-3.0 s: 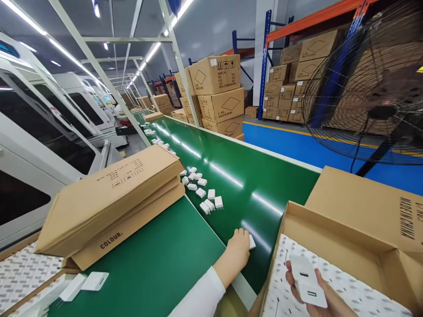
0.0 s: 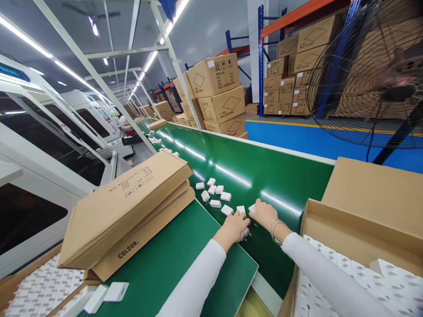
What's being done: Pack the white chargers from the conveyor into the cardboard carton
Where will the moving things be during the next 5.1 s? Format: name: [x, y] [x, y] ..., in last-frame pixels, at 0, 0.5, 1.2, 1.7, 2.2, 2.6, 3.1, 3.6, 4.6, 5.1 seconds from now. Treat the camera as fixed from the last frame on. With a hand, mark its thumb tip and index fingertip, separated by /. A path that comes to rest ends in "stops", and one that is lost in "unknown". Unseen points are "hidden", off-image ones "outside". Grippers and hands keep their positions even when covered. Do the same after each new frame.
stack of white chargers: [246, 218] [231, 213] [266, 232] [260, 237] [292, 262] [345, 302] [353, 307] [345, 224] [347, 247] [354, 249]
pair of white chargers: hidden hidden [236, 223] [236, 223] [241, 226] [250, 233] [245, 224] [249, 208] [256, 212] [343, 286]
left hand: [239, 237]/[249, 226] [230, 214]/[222, 205] [262, 227]/[258, 227] [253, 244]/[256, 248] [243, 236]/[250, 226] [250, 239]/[251, 227] [252, 235]/[256, 232] [250, 211]/[250, 207] [259, 227]/[266, 222] [327, 290]/[328, 273]
right hand: [251, 211]/[255, 207] [240, 215]/[245, 211] [267, 238]/[267, 229] [261, 244]/[257, 234] unknown

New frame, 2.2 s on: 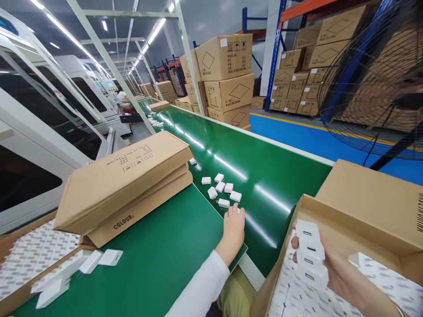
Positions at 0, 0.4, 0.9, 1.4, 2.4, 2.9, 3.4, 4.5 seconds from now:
stack of white chargers: [281, 247] [328, 284] [334, 288] [337, 220] [334, 240] [344, 240] hidden hidden
pair of white chargers: [237, 211] [244, 219] [240, 210] [246, 195] [252, 201] [336, 268] [330, 237] hidden
left hand: [237, 221]/[244, 213] [242, 224]/[244, 215] [245, 221]/[249, 219] [246, 199]/[246, 195] [252, 215]/[259, 211] [312, 273]/[316, 259] [279, 259]/[283, 235] [245, 222]/[239, 208]

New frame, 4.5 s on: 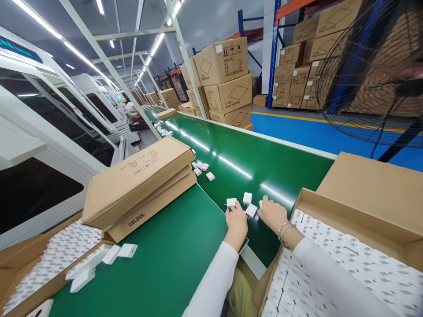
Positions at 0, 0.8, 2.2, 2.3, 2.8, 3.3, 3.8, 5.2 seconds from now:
stack of white chargers: [251, 210] [255, 214] [300, 217] [326, 239] [383, 296] [382, 294] [396, 295] hidden
pair of white chargers: hidden hidden [260, 214] [262, 213] [270, 207] [330, 275] [341, 269] [333, 221]
left hand: [245, 216]/[239, 204] [250, 223]/[250, 214] [247, 220]/[249, 212] [255, 217]/[253, 210] [272, 212]/[268, 205] [342, 298]/[338, 267] [352, 287]/[344, 243] [327, 208]/[329, 211]
right hand: [257, 207]/[261, 203] [261, 219]/[260, 210] [300, 211]/[291, 207] [334, 220]/[313, 220] [393, 258]/[347, 258] [388, 262]/[347, 268] [405, 268]/[355, 257] unknown

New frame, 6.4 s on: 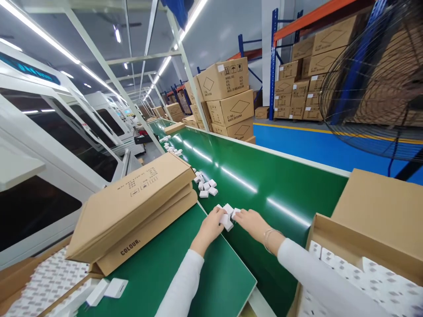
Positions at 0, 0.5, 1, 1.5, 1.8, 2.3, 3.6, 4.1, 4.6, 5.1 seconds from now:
stack of white chargers: [228, 217] [227, 212] [216, 225] [255, 248] [249, 252] [283, 291] [324, 247] [315, 234] hidden hidden
white charger: hidden hidden hidden [222, 226] [222, 226] [222, 226] [222, 226] [240, 243] hidden hidden
left hand: [220, 221]/[226, 212] [228, 230]/[235, 225] [220, 239]/[220, 225] [254, 258]/[256, 232] [244, 248]/[247, 252] [243, 248]/[253, 250] [245, 247]/[254, 253] [243, 245]/[252, 251] [248, 250]/[255, 248] [223, 220]/[229, 211]
right hand: [246, 223]/[241, 219] [239, 209]/[241, 204] [231, 216]/[234, 211] [262, 250]/[261, 235] [253, 256]/[249, 239] [307, 240]/[279, 250] [329, 230]/[318, 227] [315, 227]/[316, 218] [298, 221]/[302, 224] [236, 221]/[236, 212]

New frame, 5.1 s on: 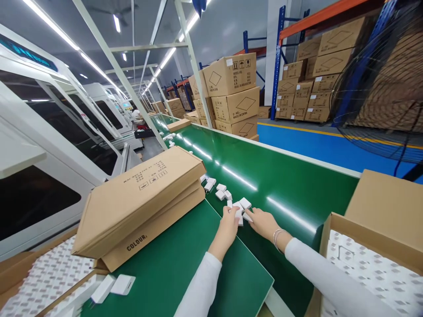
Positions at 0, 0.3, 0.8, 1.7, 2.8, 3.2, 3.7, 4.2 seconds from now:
stack of white chargers: [241, 211] [243, 209] [259, 219] [274, 244] outside outside outside outside
pair of white chargers: hidden hidden hidden [248, 220] [267, 221] [291, 242] outside [418, 262]
left hand: [236, 219]/[242, 209] [239, 225]/[243, 219] [245, 230]/[252, 224] [263, 248]/[265, 250] [270, 229]/[263, 222] [294, 257]/[290, 243] outside outside/[400, 249]
right hand: [248, 221]/[247, 211] [247, 209]/[246, 200] [266, 222]/[262, 213] [271, 251]/[271, 239] outside outside [405, 307]/outside outside

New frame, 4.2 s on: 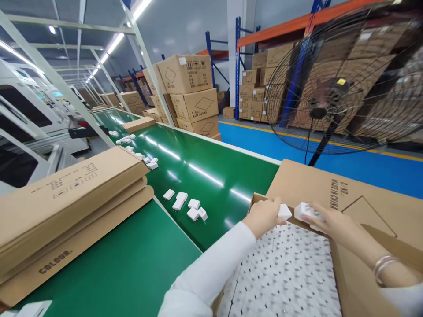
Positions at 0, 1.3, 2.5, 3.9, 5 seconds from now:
stack of white chargers: [309, 213] [298, 217] hidden hidden hidden
stack of white chargers: [196, 210] [196, 210] [189, 206] hidden [230, 230]
pair of white chargers: [169, 195] [169, 195] [169, 195] [184, 207] [185, 205]
left hand: [288, 227]/[278, 206] [227, 214]/[230, 211] [190, 218]/[189, 213] [205, 217]/[206, 206] [193, 217]/[191, 204]
right hand: [305, 210]/[308, 204] [301, 204]/[299, 196] [199, 214]/[203, 209] unknown

